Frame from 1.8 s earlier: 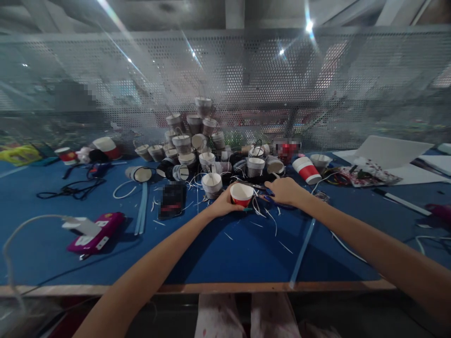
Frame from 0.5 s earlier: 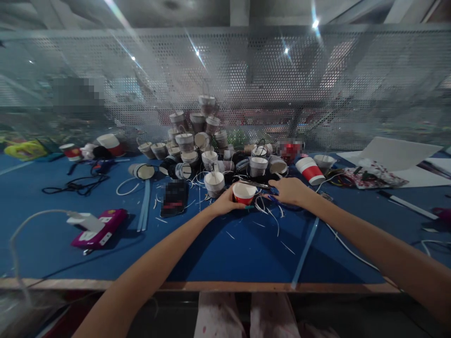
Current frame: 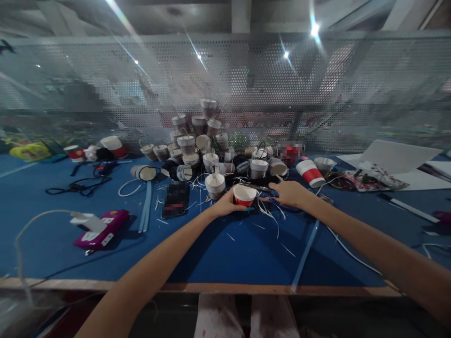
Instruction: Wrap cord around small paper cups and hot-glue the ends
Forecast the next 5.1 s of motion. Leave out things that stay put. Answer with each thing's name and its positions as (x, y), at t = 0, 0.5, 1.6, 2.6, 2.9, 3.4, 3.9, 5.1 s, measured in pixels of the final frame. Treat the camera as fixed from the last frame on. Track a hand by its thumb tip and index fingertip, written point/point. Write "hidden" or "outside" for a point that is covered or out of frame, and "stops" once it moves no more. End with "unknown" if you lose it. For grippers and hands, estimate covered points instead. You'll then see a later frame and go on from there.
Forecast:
small red paper cup: (244, 196) (244, 196) (245, 195) (239, 190) (238, 186) (234, 185) (247, 192) (245, 191)
blue-handled scissors: (268, 191) (272, 189) (272, 190) (291, 180) (291, 186) (295, 201) stops
black cord bundle: hidden hidden hidden (265, 182) (265, 182) (265, 182) hidden (267, 164)
left hand: (248, 209)/(248, 186) (249, 209)/(244, 181) (247, 209)/(245, 183) (245, 193)/(240, 183) (244, 195)/(235, 177) (240, 191)/(234, 178) (250, 202)/(244, 185) (245, 200)/(232, 176)
right hand: (266, 198)/(271, 189) (268, 195)/(275, 186) (267, 196)/(274, 188) (288, 182)/(294, 181) (286, 195)/(286, 189) (278, 185)/(274, 179) (258, 181)/(255, 177) (273, 162)/(259, 156)

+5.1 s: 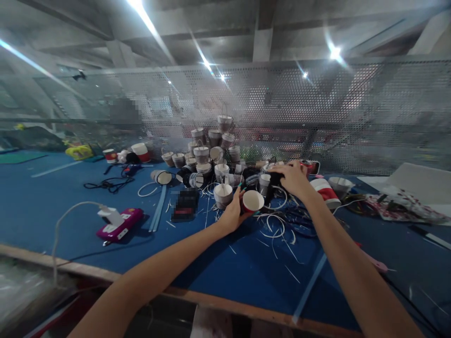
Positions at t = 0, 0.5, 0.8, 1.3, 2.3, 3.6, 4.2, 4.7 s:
black cord bundle: (275, 178) (267, 178) (280, 169) (286, 170) (266, 207) stops
left hand: (251, 213)/(240, 187) (251, 210)/(243, 187) (250, 211)/(248, 189) (250, 210)/(249, 189) (219, 169)/(216, 168) (195, 135)/(195, 130) (243, 154)/(247, 152) (258, 163)/(261, 160)
right hand: (283, 178)/(268, 170) (272, 179)/(263, 170) (287, 169)/(290, 159) (289, 171)/(285, 160) (272, 193)/(265, 197) (278, 163)/(278, 174) (266, 168)/(265, 158) (259, 169)/(257, 156)

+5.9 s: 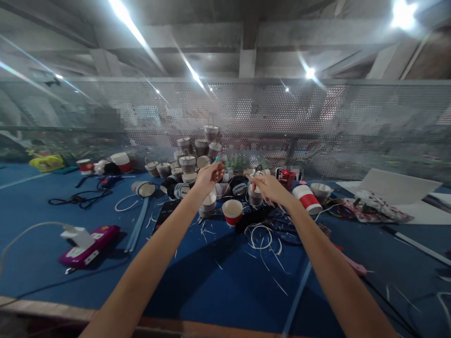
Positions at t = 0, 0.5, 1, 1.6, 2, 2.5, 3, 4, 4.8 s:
blue-handled scissors: (284, 228) (284, 228) (284, 228) (284, 228) (284, 228) (284, 228) (284, 228) (271, 188) (258, 213)
black cord bundle: (252, 218) (252, 218) (252, 218) (252, 218) (252, 218) (248, 198) (242, 194) (239, 198) (239, 198)
left hand: (219, 163)/(221, 164) (202, 157)/(201, 159) (199, 179)/(199, 171) (235, 168)/(238, 174) (220, 158)/(226, 159) (228, 173)/(230, 182) (231, 180)/(230, 184) (226, 179)/(226, 182) (239, 193)/(241, 195)
right hand: (251, 178)/(254, 192) (256, 182)/(264, 194) (258, 182)/(262, 194) (246, 181)/(244, 191) (254, 191)/(255, 189) (255, 201)/(252, 194) (260, 206)/(255, 196) (276, 194)/(277, 189) (260, 205)/(250, 211)

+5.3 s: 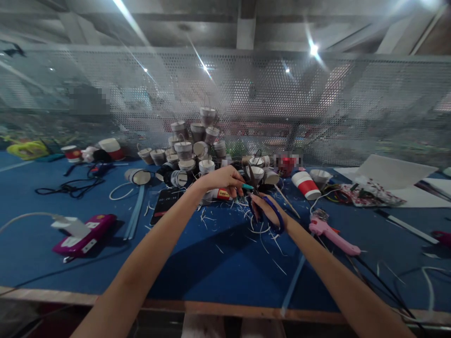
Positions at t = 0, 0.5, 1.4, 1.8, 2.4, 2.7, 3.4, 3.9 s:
blue-handled scissors: (258, 197) (261, 200) (282, 202) (283, 215) stops
black cord bundle: (242, 185) (242, 185) (242, 185) (242, 185) (243, 166) (261, 151) (258, 166) (261, 157)
left hand: (246, 187)/(247, 191) (246, 186)/(248, 190) (243, 175)/(244, 178) (235, 150)/(236, 156) (242, 186)/(240, 191) (248, 207)/(252, 202) (237, 155)/(237, 168) (187, 127)/(198, 142)
right hand: (251, 196)/(254, 205) (250, 196)/(254, 206) (284, 200)/(286, 204) (276, 192)/(281, 191) (253, 171)/(249, 165) (268, 156)/(268, 148) (263, 166)/(256, 161) (270, 160)/(266, 157)

